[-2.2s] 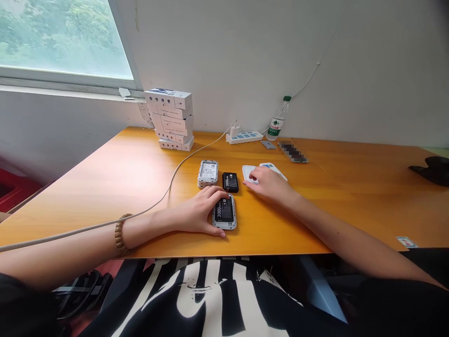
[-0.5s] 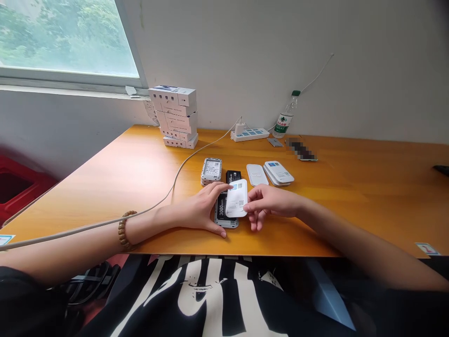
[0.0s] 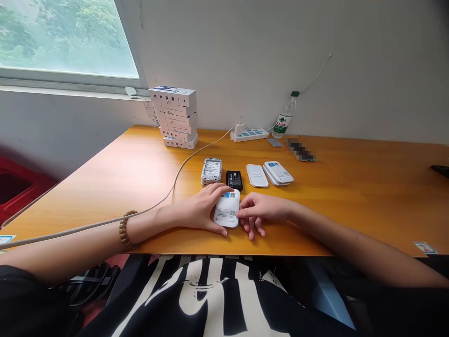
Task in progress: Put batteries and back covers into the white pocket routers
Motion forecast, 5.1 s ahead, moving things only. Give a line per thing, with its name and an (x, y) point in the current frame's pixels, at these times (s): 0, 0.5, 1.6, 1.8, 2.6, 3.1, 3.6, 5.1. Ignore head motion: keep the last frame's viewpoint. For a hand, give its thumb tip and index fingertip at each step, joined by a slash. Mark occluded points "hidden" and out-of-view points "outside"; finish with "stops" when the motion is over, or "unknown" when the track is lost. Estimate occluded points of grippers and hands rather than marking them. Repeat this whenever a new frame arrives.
white back cover: (227, 208) (226, 209) (231, 216) (229, 214) (230, 215) (232, 218) (230, 219) (232, 203)
left hand: (225, 238)/(235, 192) (228, 236)/(235, 197) (231, 239)/(243, 198) (229, 236)/(242, 196) (232, 238)/(239, 204) (231, 196)/(225, 209) (231, 197)/(223, 209) (230, 192)/(213, 213)
right hand: (233, 214)/(244, 223) (230, 202)/(238, 203) (228, 196)/(237, 203) (229, 195)/(237, 201) (232, 193)/(234, 201) (231, 201)/(237, 204) (229, 200)/(234, 211) (233, 209)/(239, 218)

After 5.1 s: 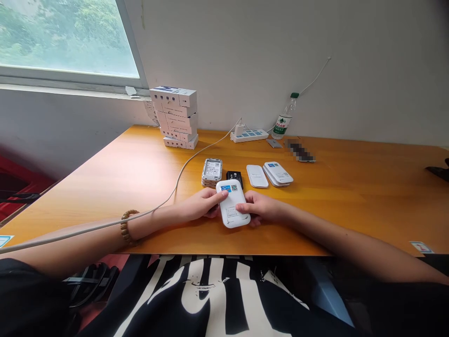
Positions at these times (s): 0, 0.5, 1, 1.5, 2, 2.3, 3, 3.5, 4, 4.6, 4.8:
white pocket router: (233, 204) (233, 201) (229, 196) (230, 196) (234, 203) (282, 171) stops
white back cover: (233, 203) (233, 200) (229, 196) (230, 195) (235, 202) (282, 170) stops
left hand: (232, 192)/(215, 213) (234, 201)/(218, 209) (234, 207)/(221, 213) (235, 208)/(224, 212) (241, 218)/(230, 224) (241, 217)/(228, 223) (238, 214)/(227, 222) (238, 213)/(227, 223) (238, 212)/(228, 223) (210, 170)/(208, 156) (215, 182)/(212, 160)
right hand: (234, 209)/(240, 218) (237, 207)/(242, 213) (238, 208)/(241, 214) (239, 213)/(233, 179) (244, 225)/(223, 184) (290, 187)/(269, 157) (289, 182)/(271, 161) (282, 176)/(271, 156) (275, 168)/(272, 164) (261, 166)/(254, 154) (235, 196)/(229, 177)

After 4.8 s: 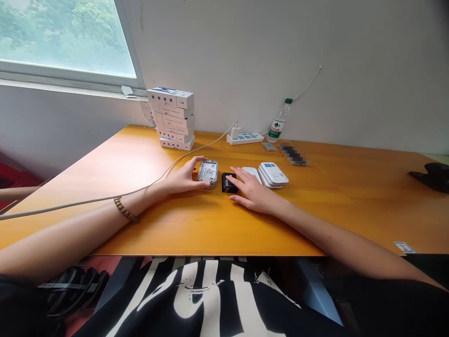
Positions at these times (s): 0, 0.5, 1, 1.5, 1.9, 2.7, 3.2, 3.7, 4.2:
white pocket router: (208, 172) (208, 176) (223, 222) (224, 217) (224, 216) (227, 212) (227, 213) (228, 216) (230, 218)
black battery: (229, 182) (230, 181) (231, 180) (231, 182) (232, 184) (229, 200) (227, 202) (228, 205) (230, 213)
left hand: (210, 184)/(207, 162) (212, 192)/(210, 165) (222, 250)/(232, 204) (224, 248)/(229, 203) (217, 243)/(228, 204) (222, 239)/(228, 192) (222, 238)/(227, 194) (222, 242)/(228, 198) (223, 241)/(230, 204)
right hand: (230, 198)/(224, 179) (230, 192)/(224, 178) (232, 190)/(226, 178) (234, 189)/(227, 180) (232, 196)/(226, 179) (228, 213)/(227, 197) (226, 208)/(224, 198) (229, 212)/(228, 205) (232, 215)/(232, 213)

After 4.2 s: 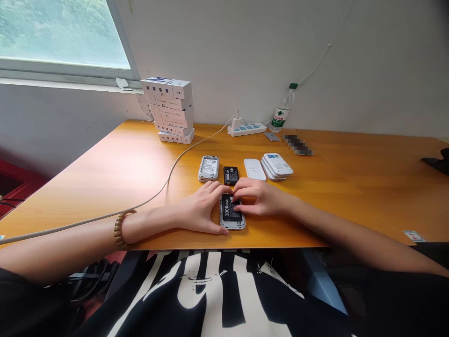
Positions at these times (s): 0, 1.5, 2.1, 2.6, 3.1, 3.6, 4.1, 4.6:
white back cover: (255, 169) (240, 166) (220, 204) (218, 204) (223, 205) (225, 206) (228, 210) (230, 211)
left hand: (226, 234)/(232, 197) (226, 232)/(231, 183) (228, 230)/(236, 189) (222, 232)/(235, 189) (230, 231)/(238, 194) (233, 234)/(239, 195) (230, 233)/(243, 191) (230, 189)/(215, 202)
right hand: (235, 208)/(235, 206) (253, 164)/(260, 167) (240, 214)/(252, 217) (245, 210)/(249, 205) (237, 208)/(243, 205) (236, 205)/(242, 203) (230, 188)/(234, 200) (233, 198)/(236, 204)

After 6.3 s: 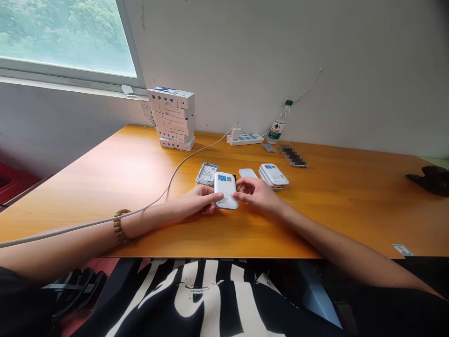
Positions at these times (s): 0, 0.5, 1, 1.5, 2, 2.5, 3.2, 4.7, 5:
white pocket router: (226, 191) (240, 192) (276, 170) stops
white back cover: (226, 190) (240, 191) (276, 169) stops
white pocket router: (207, 174) (207, 174) (207, 174) (207, 174) (208, 174) (209, 176) (223, 208) (223, 213) (223, 214)
black battery: (229, 182) (229, 182) (229, 182) (229, 182) (229, 183) (229, 186) (234, 180) (224, 207) (224, 211)
left hand: (228, 194)/(214, 210) (232, 206)/(228, 215) (233, 211)/(225, 219) (226, 206)/(225, 211) (211, 181)/(209, 171) (211, 194)/(205, 185) (219, 229)/(215, 216) (224, 236)/(223, 205) (223, 233)/(218, 208)
right hand: (231, 195)/(235, 190) (247, 211)/(229, 175) (284, 181)/(266, 163) (282, 184)/(264, 166) (227, 195)/(224, 174) (230, 198)/(223, 181) (233, 192)/(240, 183) (221, 214)/(221, 205) (221, 223)/(222, 217)

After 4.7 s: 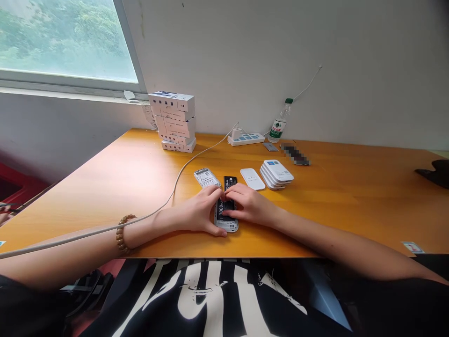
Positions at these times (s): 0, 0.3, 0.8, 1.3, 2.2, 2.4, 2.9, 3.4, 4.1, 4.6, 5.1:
white back cover: (253, 179) (253, 179) (250, 177) (247, 176) (238, 185) (231, 200) (224, 211) (226, 211) (227, 212) (228, 211) (230, 214)
left hand: (227, 237)/(226, 206) (226, 234)/(220, 209) (228, 240)/(221, 209) (226, 240)/(222, 209) (226, 240)/(230, 192) (226, 241)/(230, 188) (225, 239)/(233, 195) (226, 240)/(235, 198) (225, 233)/(234, 199) (227, 234)/(234, 197) (226, 236)/(234, 202)
right hand: (223, 215)/(223, 206) (223, 224)/(225, 218) (247, 184)/(250, 185) (250, 186)/(250, 189) (243, 186)/(249, 187) (240, 209)/(241, 210) (230, 209)/(241, 211) (229, 206)/(234, 196) (229, 199)/(228, 195) (230, 199)/(227, 196) (231, 191)/(234, 203)

